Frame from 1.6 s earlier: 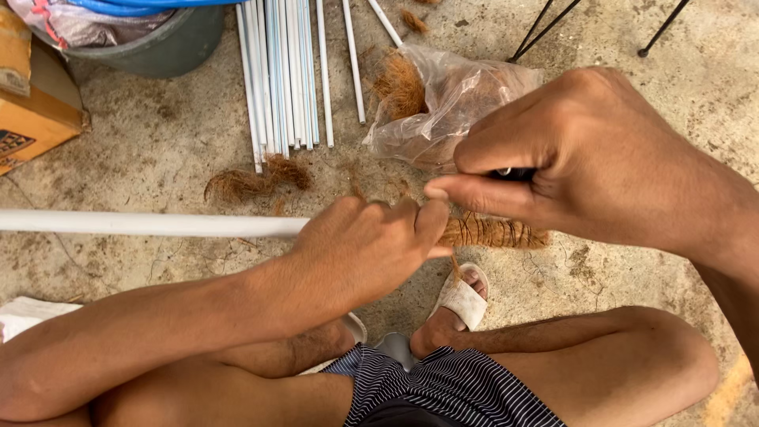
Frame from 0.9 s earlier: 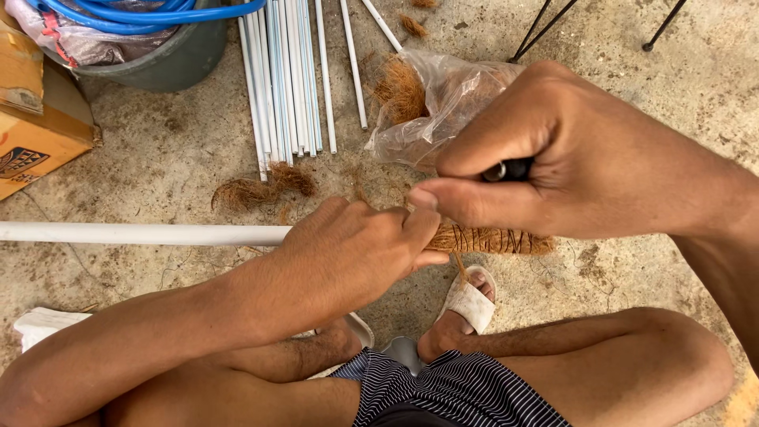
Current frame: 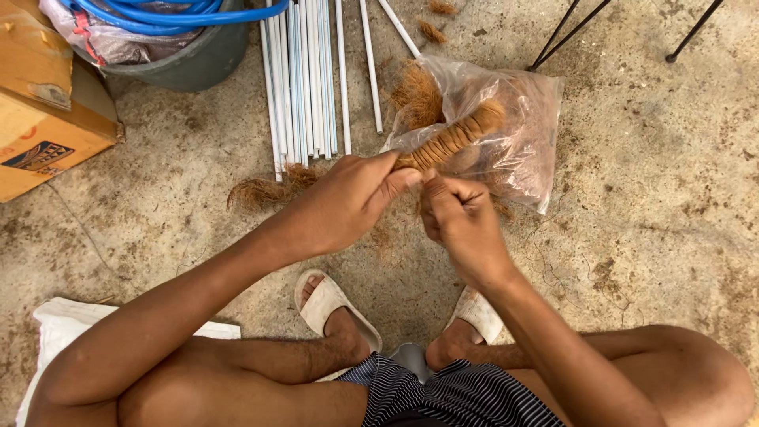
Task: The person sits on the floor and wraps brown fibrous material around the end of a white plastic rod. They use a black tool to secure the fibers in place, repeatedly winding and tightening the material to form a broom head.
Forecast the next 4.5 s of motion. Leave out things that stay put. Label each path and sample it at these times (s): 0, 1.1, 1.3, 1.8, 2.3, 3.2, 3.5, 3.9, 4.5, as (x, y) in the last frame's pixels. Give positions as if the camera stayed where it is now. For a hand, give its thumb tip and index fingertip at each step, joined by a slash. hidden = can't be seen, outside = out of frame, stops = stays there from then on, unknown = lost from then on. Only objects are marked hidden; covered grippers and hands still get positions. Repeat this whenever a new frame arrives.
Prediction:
white plastic rod with fiber-wrapped end: (385, 168) (351, 208) (361, 220) (375, 240) (372, 250) (368, 258) (370, 258) (385, 217) (410, 168)
black thread spool: hidden (468, 232) (468, 225) (471, 206) (467, 184) (463, 184) (462, 184) (431, 161) (477, 107)
left hand: (412, 178)/(399, 199) (393, 183)/(378, 217) (412, 214)/(398, 236) (419, 239)/(394, 263) (417, 268)/(380, 280) (439, 280)/(411, 257) (435, 276)/(408, 279) (436, 225)/(413, 248) (456, 152)/(451, 143)
right hand: (431, 181)/(434, 221) (451, 224)/(441, 239) (456, 228)/(434, 231) (447, 232)/(465, 236) (448, 220)/(457, 234) (457, 219)/(459, 236) (444, 215)/(445, 229) (404, 173)/(417, 184) (430, 106)/(430, 125)

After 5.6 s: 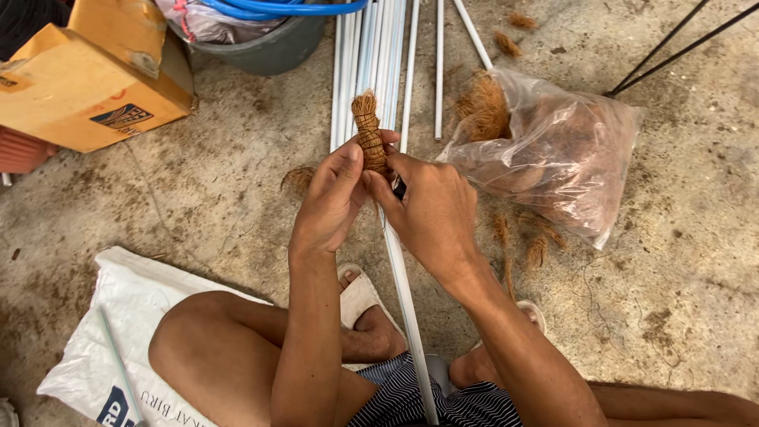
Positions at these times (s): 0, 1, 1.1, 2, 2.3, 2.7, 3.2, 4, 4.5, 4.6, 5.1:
white plastic rod with fiber-wrapped end: (384, 213) (441, 219) (463, 235) (509, 222) (495, 234) (524, 240) (611, 308) (701, 415) (673, 420) (663, 407) (627, 373)
black thread spool: (398, 187) (484, 153) (513, 154) (583, 209) (563, 223) (619, 259) (734, 333) hidden hidden hidden hidden
long strand of brown coconut fiber: (506, 255) (506, 255) (506, 255) (506, 255) (506, 255) (506, 255) (506, 255) (488, 257) (547, 267) (562, 267) (556, 243)
left hand: (361, 154)/(388, 146) (451, 158)/(452, 141) (489, 158)/(476, 132) (504, 219)/(515, 206) (509, 208)/(518, 222) (528, 246)/(531, 247) (567, 287)/(582, 265) (485, 277)/(480, 274) (529, 270)/(534, 263) (546, 283)/(554, 275) (546, 263)/(566, 274)
right hand: (371, 179)/(386, 184) (441, 142)/(457, 170) (471, 142)/(477, 166) (568, 184)/(546, 200) (552, 202)/(527, 206) (599, 212)/(563, 212) (710, 313)/(674, 305) outside outside outside (751, 377)/(709, 362)

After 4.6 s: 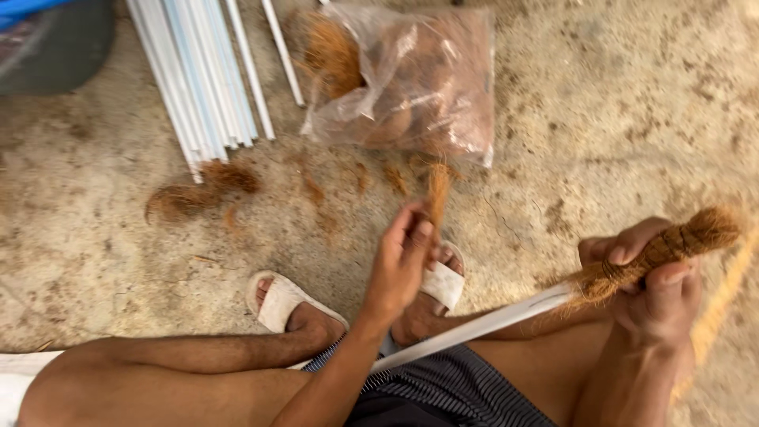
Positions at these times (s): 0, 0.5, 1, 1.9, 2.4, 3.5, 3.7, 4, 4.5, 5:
white plastic rod with fiber-wrapped end: (557, 295) (526, 277) (506, 265) (498, 266) (501, 258) (509, 272) stops
black thread spool: hidden hidden (595, 252) (580, 256) (583, 252) (588, 269) stops
long strand of brown coconut fiber: (435, 208) (415, 188) (427, 212) (420, 223) (447, 228) (461, 230) (436, 208) (411, 192) (440, 200) (464, 226)
left hand: (430, 227)/(438, 215) (418, 211)/(441, 212) (435, 228)/(459, 231) (428, 227)/(436, 229) (452, 235)/(451, 237) (462, 231)/(460, 207) (436, 202)/(408, 153) (408, 163)/(367, 127) (437, 184)/(411, 136) (464, 208)/(442, 195)
right hand: (680, 272)/(626, 265) (610, 240)/(582, 240) (570, 241)/(555, 238) (549, 254)/(538, 242) (553, 241)/(537, 233) (555, 260)/(543, 247) (552, 258)/(540, 246) stops

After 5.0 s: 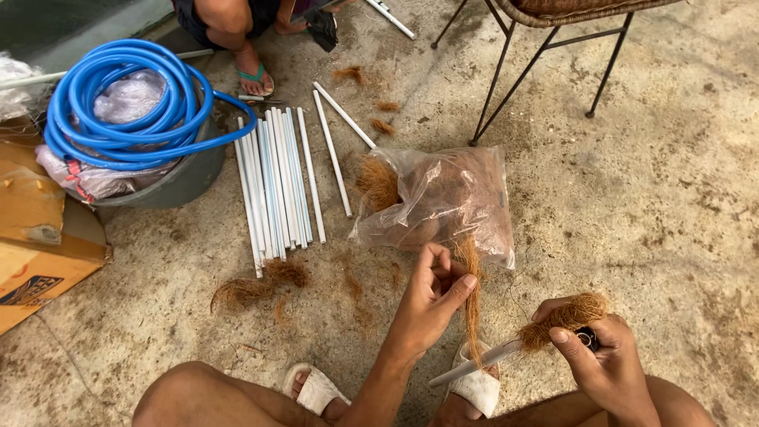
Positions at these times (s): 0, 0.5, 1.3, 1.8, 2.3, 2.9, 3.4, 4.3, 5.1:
white plastic rod with fiber-wrapped end: (517, 345) (516, 343) (534, 325) (539, 345) (486, 294) (481, 275) (478, 282) (477, 281) (479, 270)
black thread spool: (587, 339) (585, 337) (626, 341) hidden hidden (579, 275) (575, 278) hidden hidden
long strand of brown coconut fiber: (471, 294) (474, 300) (486, 299) (542, 352) (487, 289) (462, 286) (475, 298) (487, 299) (502, 289)
left hand: (471, 280)/(452, 270) (477, 288)/(477, 286) (487, 297)/(489, 278) (542, 357)/(533, 329) (489, 313)/(489, 294) (467, 289)/(482, 286) (485, 297)/(481, 285) (508, 291)/(491, 277) (507, 278)/(506, 242)
right hand: (552, 330)/(542, 318) (552, 329)/(543, 318) (593, 322)/(581, 313) (703, 384)/(632, 352) (589, 293)/(558, 268) (561, 269)/(536, 252) (555, 272)/(531, 258) (574, 265)/(542, 252) (574, 254)/(547, 242)

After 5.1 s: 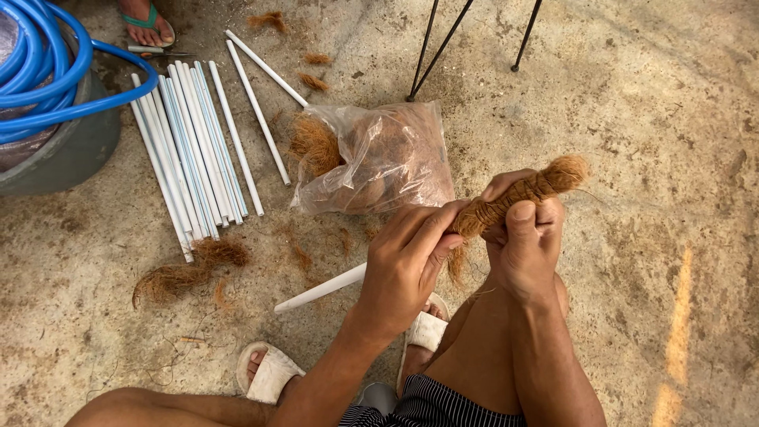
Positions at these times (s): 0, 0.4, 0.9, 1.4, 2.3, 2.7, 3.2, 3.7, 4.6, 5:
white plastic rod with fiber-wrapped end: (433, 234) (415, 216) (402, 207) (395, 214) (398, 206) (395, 208) (397, 212) (399, 210) (396, 212) (391, 217)
black thread spool: hidden (494, 189) (469, 174) (470, 181) (475, 173) (470, 170) (468, 170) (467, 169) (465, 170) (462, 172)
long strand of brown coconut fiber: (457, 251) (435, 232) (422, 232) (401, 215) (419, 216) (422, 206) (422, 223) (423, 218) (420, 220) (412, 224)
left hand: (460, 239)/(458, 202) (442, 214)/(434, 181) (420, 199)/(415, 174) (402, 202)/(390, 168) (415, 194)/(422, 169) (425, 196)/(413, 165) (418, 196)/(420, 170) (413, 198)/(414, 168) (417, 199)/(419, 167) (419, 195)/(420, 175)
right hand: (526, 210)/(496, 200) (472, 164)/(451, 172) (447, 147)/(436, 169) (448, 153)/(439, 175) (455, 149)/(444, 169) (451, 146)/(438, 166) (447, 145)/(431, 163) (446, 145)/(430, 163) (442, 144)/(429, 165) (438, 148)/(429, 169)

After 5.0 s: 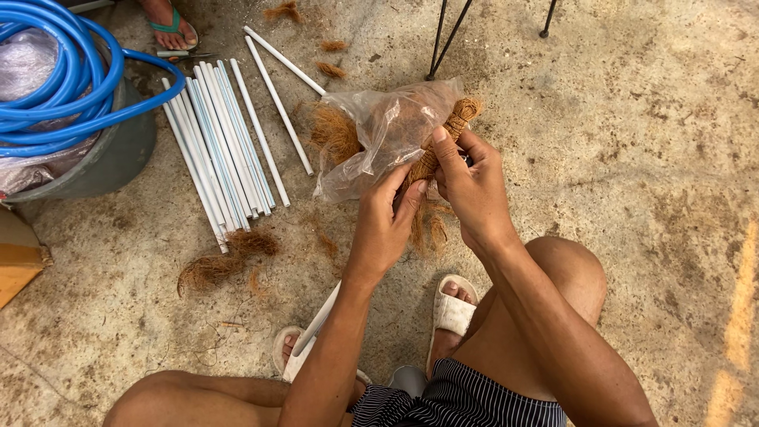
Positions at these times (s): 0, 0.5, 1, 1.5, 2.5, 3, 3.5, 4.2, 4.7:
white plastic rod with fiber-wrapped end: (396, 208) (401, 213) (396, 218) (381, 234) (366, 235) stops
black thread spool: (466, 158) (461, 159) (456, 166) (425, 180) (372, 150) stops
long strand of brown coconut fiber: (419, 213) (422, 215) (423, 224) (406, 243) (385, 225) (375, 239) (390, 228) (397, 202) (396, 206)
left hand: (423, 184)/(425, 163) (421, 191)/(415, 156) (410, 181)/(410, 156) (384, 200)/(384, 172) (357, 186)/(339, 170) (349, 229)/(329, 175) (351, 212)/(345, 201) (379, 210)/(365, 202) (372, 206)/(357, 199)
right hand: (439, 135)/(433, 157) (431, 142)/(420, 153) (427, 147)/(431, 127) (394, 175)/(396, 167) (347, 174)/(350, 169) (346, 171)/(357, 176) (351, 173)/(358, 178) (348, 172)/(363, 181) (350, 172)/(363, 182)

